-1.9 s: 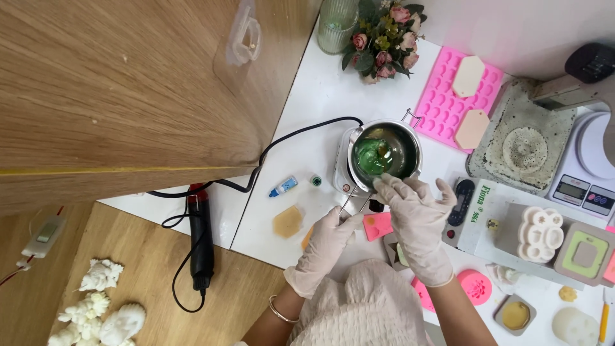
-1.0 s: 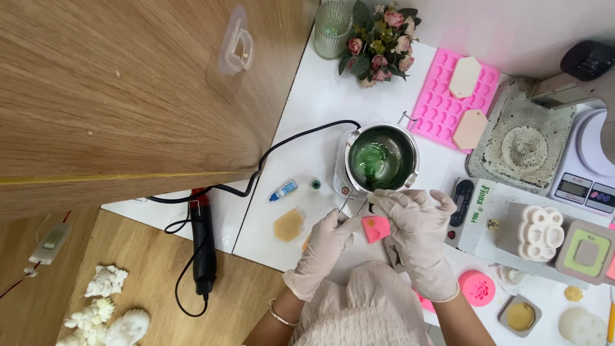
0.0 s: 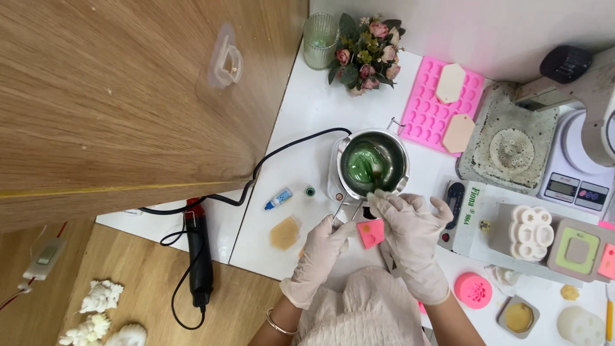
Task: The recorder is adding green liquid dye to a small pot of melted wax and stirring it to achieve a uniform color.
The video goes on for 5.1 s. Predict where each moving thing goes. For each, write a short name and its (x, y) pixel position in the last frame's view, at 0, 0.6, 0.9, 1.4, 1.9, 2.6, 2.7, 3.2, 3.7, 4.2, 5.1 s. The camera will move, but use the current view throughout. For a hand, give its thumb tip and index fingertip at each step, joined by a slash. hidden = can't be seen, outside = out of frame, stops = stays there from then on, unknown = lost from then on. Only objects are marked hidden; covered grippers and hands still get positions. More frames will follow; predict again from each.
gold stirring spoon with pale handle: (372, 189) (364, 196) (359, 194) (366, 194) (370, 190) (364, 179) (365, 191) (365, 191) (365, 188) (364, 181) (357, 195)
right hand: (376, 210)/(374, 193) (376, 215)/(365, 196) (365, 211)/(361, 196) (371, 208)/(364, 192) (376, 209)/(373, 192) (377, 200)/(365, 181) (372, 208)/(369, 192) (372, 211)/(367, 193) (368, 206)/(363, 192) (371, 204)/(364, 185) (366, 215)/(360, 197)

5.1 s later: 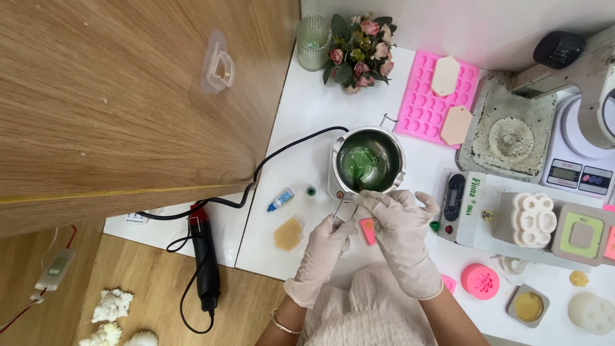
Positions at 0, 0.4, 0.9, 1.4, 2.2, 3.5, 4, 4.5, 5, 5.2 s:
small steel melting pot: (368, 161) (369, 161) (368, 162) (367, 164) (367, 172) (363, 170) (360, 170) (364, 173) (374, 171) (374, 172)
gold stirring spoon with pale handle: (357, 191) (366, 175) (361, 184) (356, 193) (365, 201) (357, 190) (345, 200) (383, 199) (414, 187) (409, 183)
left hand: (352, 222)/(351, 232) (353, 224)/(351, 233) (353, 222)/(351, 233) (352, 224)/(348, 235) (351, 232)/(347, 241) (348, 231)/(346, 237) (345, 232)/(344, 238) (347, 235)/(343, 242) (343, 241)/(347, 232) (348, 237)/(342, 238)
right hand: (367, 210)/(360, 193) (381, 203)/(365, 182) (368, 203)/(362, 183) (362, 217)/(351, 203) (376, 213)/(367, 202) (369, 208)/(358, 192) (354, 215)/(347, 204) (395, 222)/(391, 203) (429, 205)/(425, 197) (424, 203)/(420, 192)

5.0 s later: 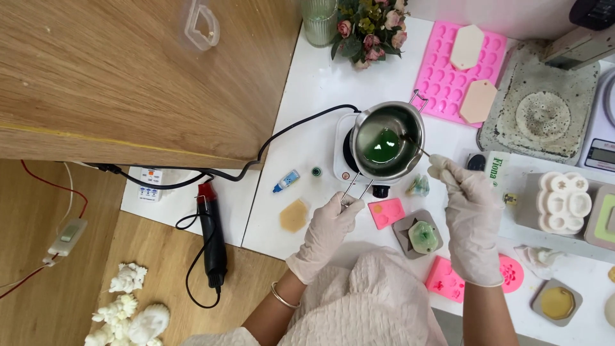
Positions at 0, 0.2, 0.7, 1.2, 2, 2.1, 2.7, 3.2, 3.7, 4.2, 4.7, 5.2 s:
gold stirring spoon with pale handle: (426, 154) (424, 154) (423, 163) (417, 177) (413, 176) (411, 168) (421, 169) (408, 170) (430, 153) (413, 175) (423, 158) (413, 175)
right hand: (442, 172)/(438, 164) (439, 174)/(435, 163) (442, 177)/(440, 172) (433, 184)/(434, 182) (429, 186)/(431, 183) (432, 177)/(433, 174) (435, 180)/(436, 175) (427, 181)/(424, 179) (443, 170)/(442, 166) (428, 187)/(430, 183) (434, 173)/(434, 167) (428, 187)/(430, 184)

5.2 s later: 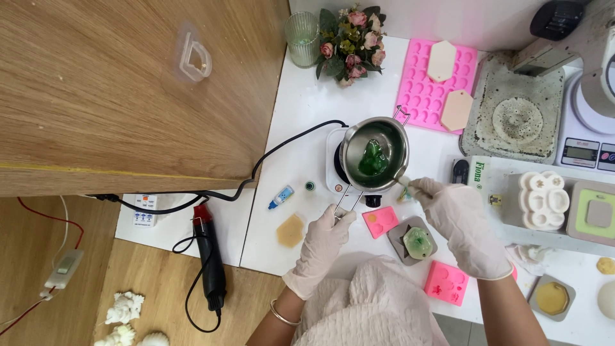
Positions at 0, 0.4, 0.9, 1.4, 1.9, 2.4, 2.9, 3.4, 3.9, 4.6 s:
gold stirring spoon with pale handle: (398, 180) (390, 183) (406, 167) (387, 180) (403, 176) (397, 169) (391, 184) (406, 164) (395, 184) (397, 185)
right hand: (412, 190)/(414, 187) (407, 194)/(407, 192) (419, 180)/(421, 179) (403, 194)/(403, 188) (416, 189)/(421, 187) (411, 182)/(407, 176) (405, 196)/(406, 189) (417, 178)/(415, 170) (410, 196)/(411, 190) (410, 193)/(415, 193)

